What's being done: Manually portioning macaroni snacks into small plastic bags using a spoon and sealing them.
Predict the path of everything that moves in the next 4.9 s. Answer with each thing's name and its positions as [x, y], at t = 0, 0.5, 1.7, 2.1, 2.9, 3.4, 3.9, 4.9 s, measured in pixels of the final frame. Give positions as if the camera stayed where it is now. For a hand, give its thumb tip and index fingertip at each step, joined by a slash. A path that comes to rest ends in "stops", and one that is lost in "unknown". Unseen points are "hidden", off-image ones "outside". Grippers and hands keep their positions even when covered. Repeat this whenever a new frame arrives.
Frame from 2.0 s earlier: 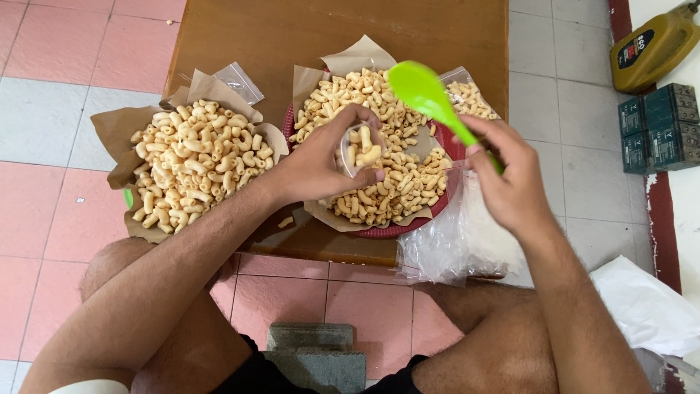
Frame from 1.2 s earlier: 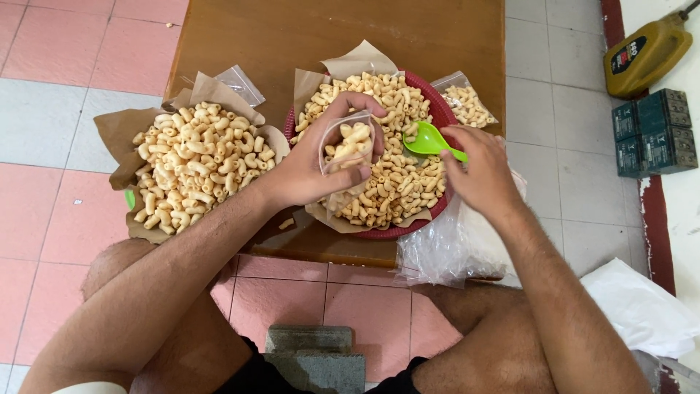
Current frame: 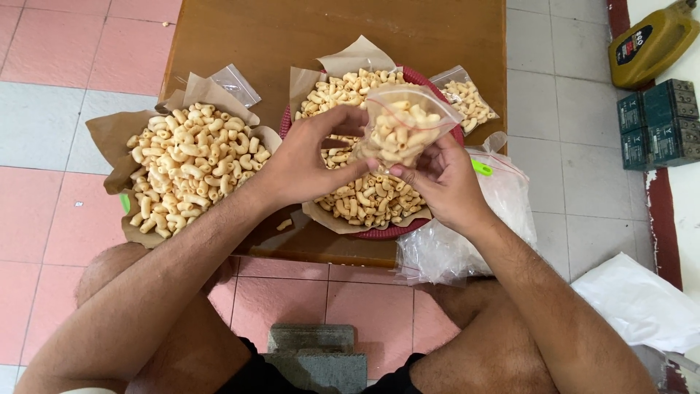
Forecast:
small clear zip bag: [400, 131] [382, 140] [389, 135] [390, 137] [383, 148] [380, 152] [379, 153] [373, 168]
left hand: [375, 166]/[372, 121] [372, 174]/[369, 130] [378, 178]/[373, 120] [379, 165]/[376, 125] [382, 149]/[375, 127] [377, 149]/[376, 137] stops
right hand: [394, 171]/[405, 128] [390, 164]/[391, 129] [382, 187]/[393, 137] [387, 172]/[394, 134] [391, 151]/[393, 138] [393, 149]/[392, 132] [396, 147]/[394, 128] [383, 151]/[380, 136]

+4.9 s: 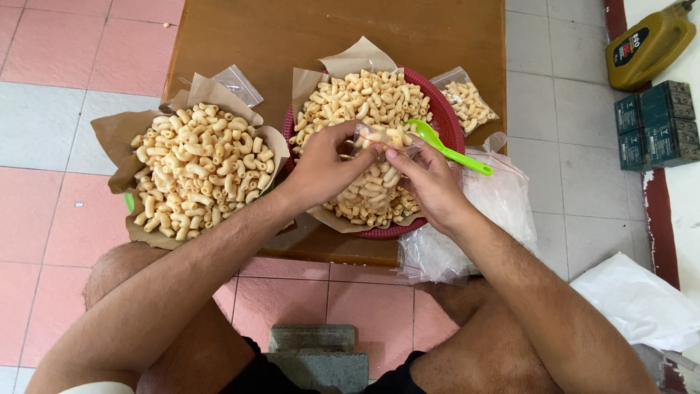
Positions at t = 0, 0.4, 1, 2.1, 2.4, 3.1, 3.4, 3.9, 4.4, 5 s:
left hand: [383, 147]/[381, 141] [386, 147]/[380, 142] [378, 147]/[380, 146] [381, 141]/[374, 137] [385, 151]/[379, 142] [383, 151]/[383, 139] [380, 149]/[382, 140] [383, 151]/[388, 142] [385, 153]/[387, 145] [367, 131]/[368, 126]
right hand: [387, 151]/[383, 136] [388, 145]/[385, 141] [398, 143]/[384, 146] [386, 146]/[381, 143] [383, 157]/[390, 159] [400, 150]/[396, 149] [396, 146]/[393, 151] [391, 150]/[388, 149] [393, 145]/[387, 144] [408, 139]/[407, 132]

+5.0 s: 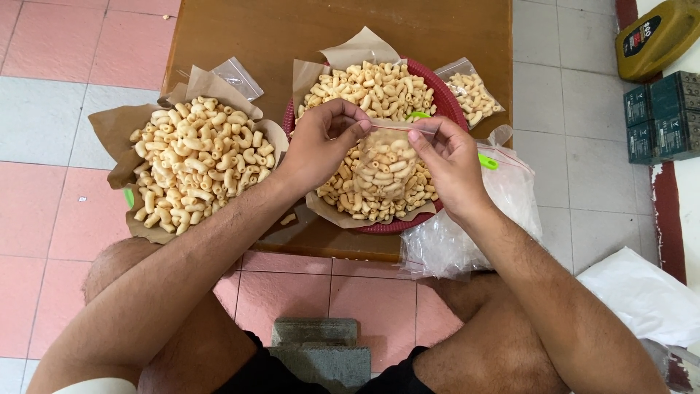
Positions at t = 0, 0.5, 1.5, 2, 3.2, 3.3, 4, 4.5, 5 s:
left hand: [368, 124]/[370, 119] [386, 144]/[387, 140] [384, 149]/[386, 142] stops
right hand: [411, 132]/[410, 125] [394, 145]/[395, 139] [395, 145]/[395, 146] [400, 146]/[400, 144] [403, 146]/[402, 146] [400, 146]/[400, 146] stops

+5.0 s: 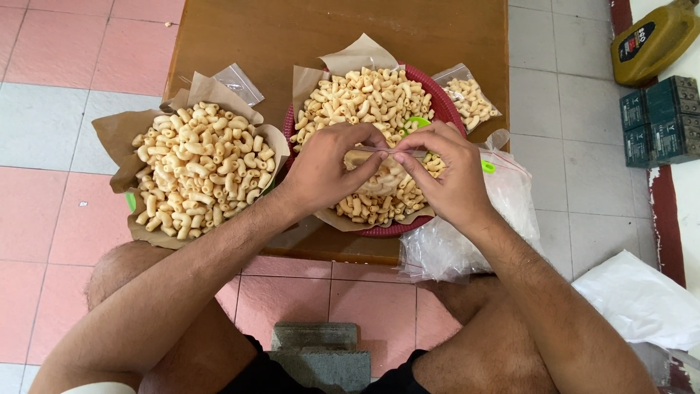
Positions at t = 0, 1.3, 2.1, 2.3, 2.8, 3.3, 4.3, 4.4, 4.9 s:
small clear zip bag: [378, 171] [383, 155] [389, 146] [389, 126] [392, 120] [484, 87] [473, 94] stops
small clear zip bag: hidden hidden hidden hidden hidden hidden [498, 176] [500, 175] [462, 182]
left hand: [381, 155]/[383, 148] [369, 130]/[368, 127] [368, 125]/[369, 113] [390, 170]/[375, 134] [392, 151]/[369, 125] [363, 144]/[359, 127] [348, 166]/[337, 143] [350, 164]/[339, 143] [384, 182]/[390, 140]
right hand: [396, 153]/[396, 151] [425, 134]/[426, 135] [397, 178]/[401, 134] [396, 165]/[404, 133] [416, 158]/[422, 122] [503, 109]/[529, 87] [510, 172]/[512, 157] [512, 171]/[517, 157] [430, 166]/[425, 163]

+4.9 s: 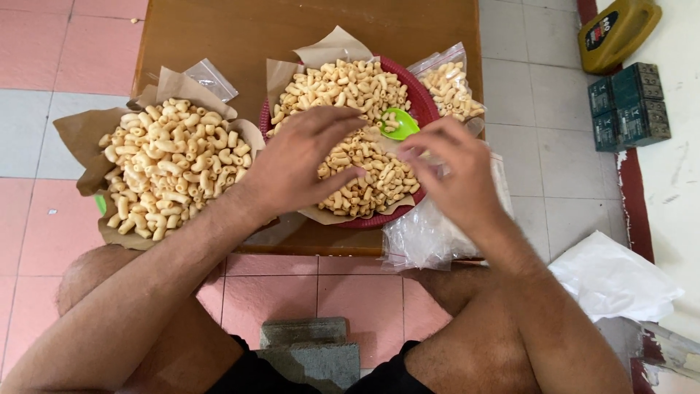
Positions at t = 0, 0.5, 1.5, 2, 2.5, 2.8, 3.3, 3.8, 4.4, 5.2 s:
green plastic spoon: [409, 129] [409, 129] [409, 129] [422, 128] [395, 120] [384, 142] [391, 137] [369, 156] [356, 157] [371, 147]
small clear zip bag: [436, 167] [372, 139] [324, 157] [321, 159] [322, 150] [317, 160] [317, 153] [326, 174] [330, 172] [316, 158]
left hand: [361, 170]/[364, 128] [344, 143]/[342, 138] [346, 188]/[342, 144] [333, 182]/[326, 131] [334, 171]/[321, 119] [331, 178]/[324, 125] [331, 170]/[322, 119] [341, 183]/[336, 133] [316, 196]/[339, 127] [308, 185]/[309, 125]
right hand: [405, 153]/[400, 150] [378, 147]/[389, 127] [408, 138]/[399, 117] [448, 152]/[444, 138] [445, 132]/[424, 112] [429, 149]/[408, 128] [444, 140]/[423, 123] [404, 166]/[386, 144] [382, 170]/[389, 155] [418, 159]/[419, 143]

